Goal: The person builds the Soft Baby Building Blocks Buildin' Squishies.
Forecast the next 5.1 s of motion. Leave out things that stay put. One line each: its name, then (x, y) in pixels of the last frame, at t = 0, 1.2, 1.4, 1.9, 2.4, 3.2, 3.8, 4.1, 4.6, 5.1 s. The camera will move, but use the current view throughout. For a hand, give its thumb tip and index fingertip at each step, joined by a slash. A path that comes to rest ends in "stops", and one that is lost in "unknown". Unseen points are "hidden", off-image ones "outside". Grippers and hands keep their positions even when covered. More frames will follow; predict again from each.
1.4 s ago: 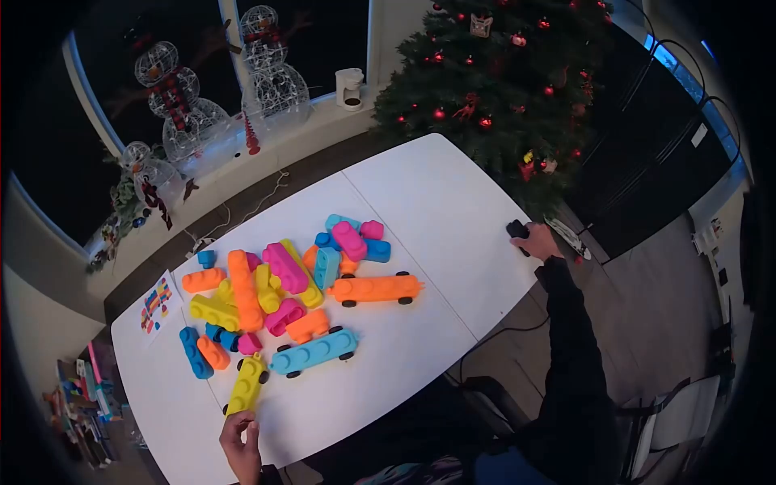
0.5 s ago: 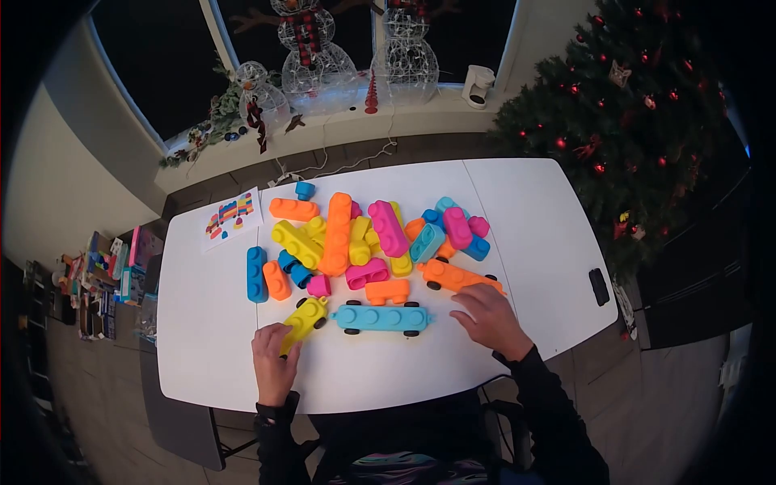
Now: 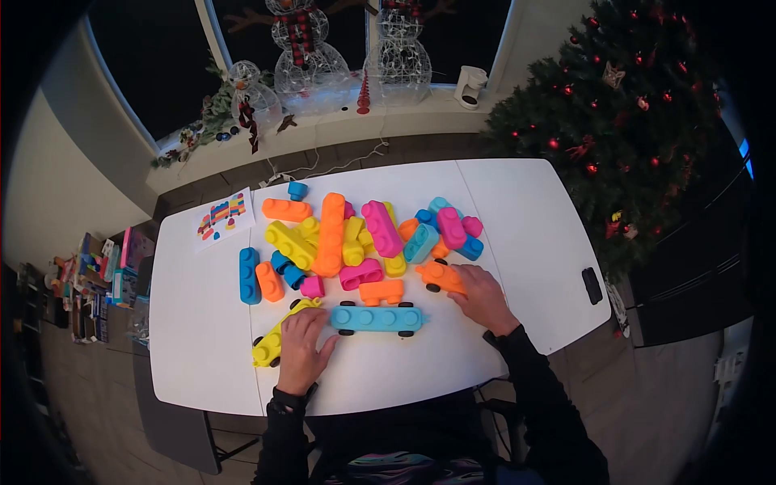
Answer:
yellow wheeled base block: (280, 335) (280, 335) (280, 335) (280, 335) (293, 325) (279, 355) (277, 358) (280, 356) (282, 356) (275, 356)
light blue wheeled base block: (377, 319) (371, 338) (372, 339) (374, 338) (365, 341) stops
orange wheeled base block: (451, 279) (457, 324) stops
left hand: (335, 337)/(327, 312) (375, 352)/(371, 324) (376, 354)/(371, 324) (380, 352)/(376, 324) (295, 331)/(287, 310) (275, 370)/(270, 340) (275, 371)/(272, 342) (277, 374)/(262, 339) (278, 373)/(272, 342) (263, 375)/(238, 337)
right hand: (450, 294)/(454, 263) (456, 337)/(451, 308) (454, 338)/(446, 310) (453, 338)/(446, 312) (454, 337)/(446, 313) (453, 338)/(447, 312) (454, 338)/(447, 312) (457, 332)/(458, 298) (371, 254)/(387, 233) (394, 255)/(401, 230)

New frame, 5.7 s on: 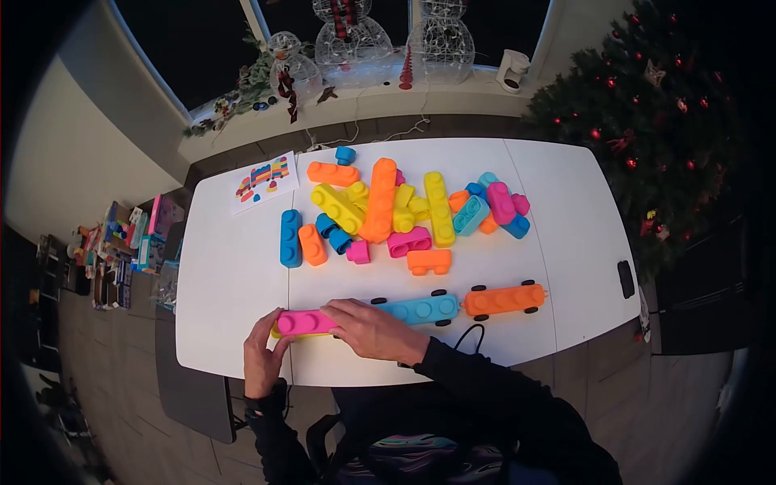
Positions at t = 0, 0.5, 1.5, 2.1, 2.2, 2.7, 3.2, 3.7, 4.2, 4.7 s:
yellow wheeled base block: (303, 336) (301, 337) (329, 330) stops
small pink one-stud block: (358, 252) (358, 252) (361, 252) (250, 291) (250, 313) (274, 326) stops
left hand: (293, 335)/(278, 305) (292, 338)/(284, 309) (358, 266)/(357, 242) (255, 301)/(248, 279) (255, 325)/(251, 301) (278, 337)/(280, 311) (285, 338)/(284, 314) (281, 339)/(280, 310) (294, 327)/(278, 304) (318, 325)/(307, 309)
right hand: (334, 334)/(324, 308) (334, 331)/(325, 307) (362, 333)/(356, 303) (417, 321)/(415, 299) (420, 321)/(416, 300) (421, 321)/(417, 299) (420, 322)/(416, 300) (421, 322)/(416, 299) (443, 272)/(446, 252) (362, 214)/(392, 206)

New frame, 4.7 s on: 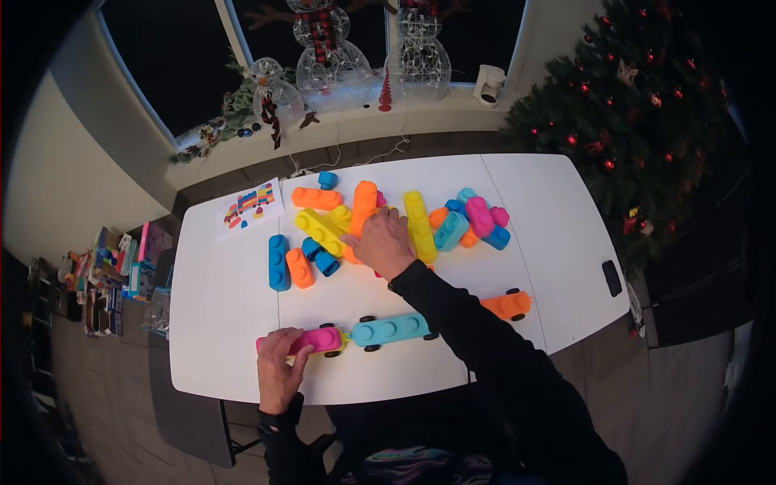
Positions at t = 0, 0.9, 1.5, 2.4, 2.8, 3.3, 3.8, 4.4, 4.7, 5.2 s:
long orange four-stud block: (361, 218) (396, 321) (397, 320) (409, 322) (435, 318) (486, 292) stops
blue three-stud block: (279, 262) (279, 262) (279, 262) (278, 260) (270, 264) (449, 289) (491, 306) stops
left hand: (309, 344)/(298, 329) (365, 348)/(351, 304) (371, 344)/(361, 316) (283, 279)/(263, 269) (267, 276)/(260, 276) (422, 313)/(424, 283) (469, 321)/(474, 296) (470, 322)/(476, 295) (469, 322)/(473, 297) (396, 251)/(386, 229)
right hand: (346, 236)/(374, 227) (419, 333)/(413, 305) (414, 337)/(409, 310) (415, 338)/(410, 309) (418, 337)/(415, 302) (507, 301)/(517, 264) (517, 314)/(520, 286) (515, 315)/(515, 289) stops

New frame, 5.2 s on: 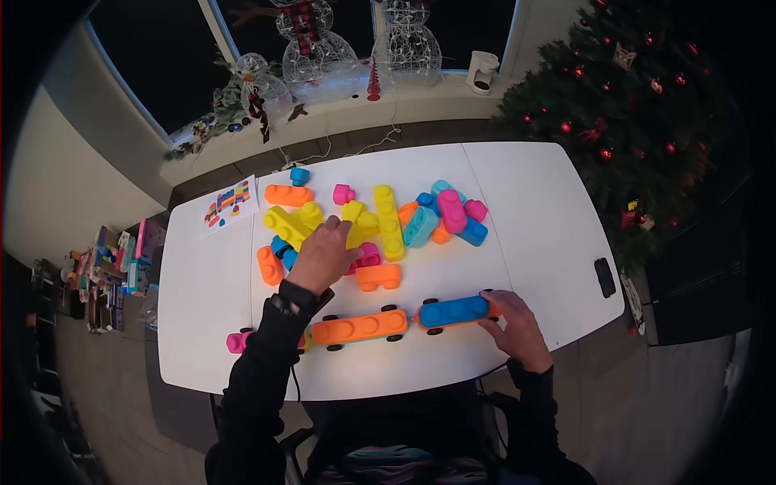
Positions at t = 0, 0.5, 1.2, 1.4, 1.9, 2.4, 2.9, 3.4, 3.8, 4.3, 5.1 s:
orange wheeled base block: (462, 321) (464, 320) (481, 314) (474, 317) (473, 318) (461, 321) stops
blue three-stud block: (453, 312) (453, 312) (463, 308) (463, 307) (469, 304) (469, 297) stops
small yellow one-stud block: (352, 236) (355, 233) (506, 304) (500, 303) (498, 301) (499, 301) stops
orange two-stud block: (378, 276) (378, 276) (378, 276) (378, 276) (378, 276) (385, 276) (384, 283) (449, 313) stops
left hand: (357, 249)/(348, 227) (365, 245)/(352, 220) (449, 320)/(450, 287) (445, 327)/(444, 297) (447, 327)/(447, 297) (390, 286)/(385, 260) (379, 294)/(375, 268) (437, 305)/(443, 292) (445, 318)/(441, 289) (445, 327)/(441, 297) (304, 250)/(301, 219)
right hand: (482, 320)/(484, 292) (492, 312)/(499, 283) (503, 317)/(516, 289) (498, 315)/(510, 289) (497, 313)/(503, 284) (497, 316)/(506, 282) (496, 309)/(505, 277) (464, 323)/(465, 291) stops

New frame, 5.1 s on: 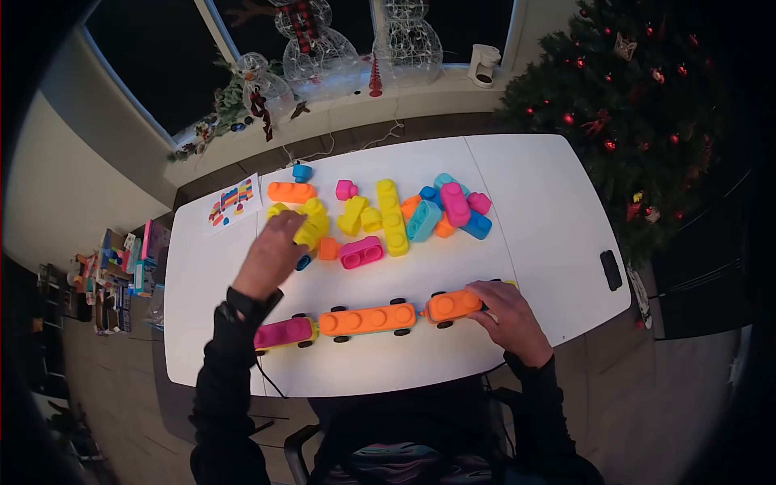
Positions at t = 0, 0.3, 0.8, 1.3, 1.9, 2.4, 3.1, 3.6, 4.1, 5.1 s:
yellow three-stud block: (295, 224) (293, 225) (307, 255) (372, 317) (373, 317) stops
small blue one-stud block: (303, 262) (303, 262) (303, 262) (303, 262) (303, 262) (303, 262) (308, 279) (325, 322) (326, 327) (327, 328)
left hand: (307, 246)/(303, 215) (287, 224)/(275, 196) (288, 255)/(276, 234) (356, 322)/(340, 304) (349, 337)/(342, 307) (290, 266)/(281, 259) (304, 293)/(304, 264) (315, 333)/(323, 305) (330, 343)/(327, 312) (314, 342)/(301, 318)
right hand: (471, 315)/(471, 285) (471, 315)/(472, 286) (451, 318)/(456, 281) (409, 330)/(399, 300) (410, 326)/(398, 299) (411, 325)/(398, 298) (412, 325)/(400, 298) (412, 327)/(399, 297) (412, 326)/(398, 297) (432, 225)/(420, 206)

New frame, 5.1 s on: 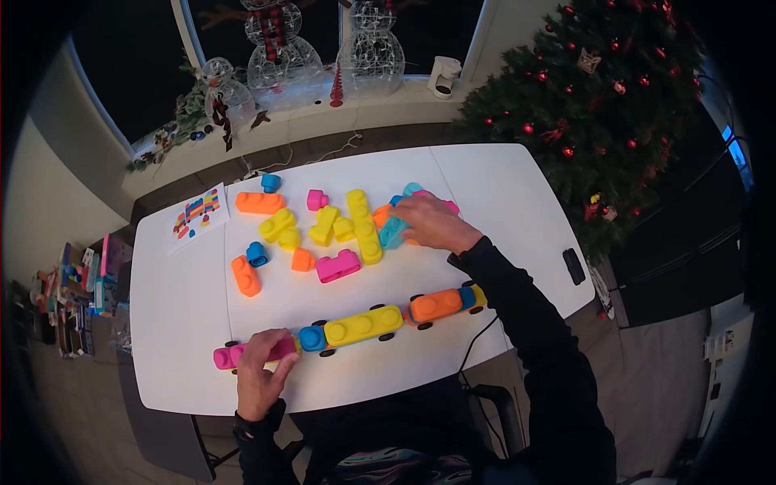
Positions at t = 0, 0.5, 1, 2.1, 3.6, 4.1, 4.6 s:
light blue two-stud block: (393, 230) (333, 317) (254, 355) (268, 348) stops
orange two-stud block: (245, 275) (245, 275) (245, 275) (245, 275) (493, 292) (478, 291) (479, 292)
left hand: (300, 355)/(284, 332) (336, 365)/(312, 330) (261, 367)/(241, 332) (266, 359)/(261, 336) (482, 306)/(488, 277) (470, 304)/(468, 281) (469, 307)/(463, 286)
right hand: (405, 233)/(394, 214) (352, 339)/(346, 293) (339, 370)/(325, 336) (351, 354)/(343, 333) (495, 301)/(500, 270) (486, 299)/(481, 278) (485, 300)/(478, 282)

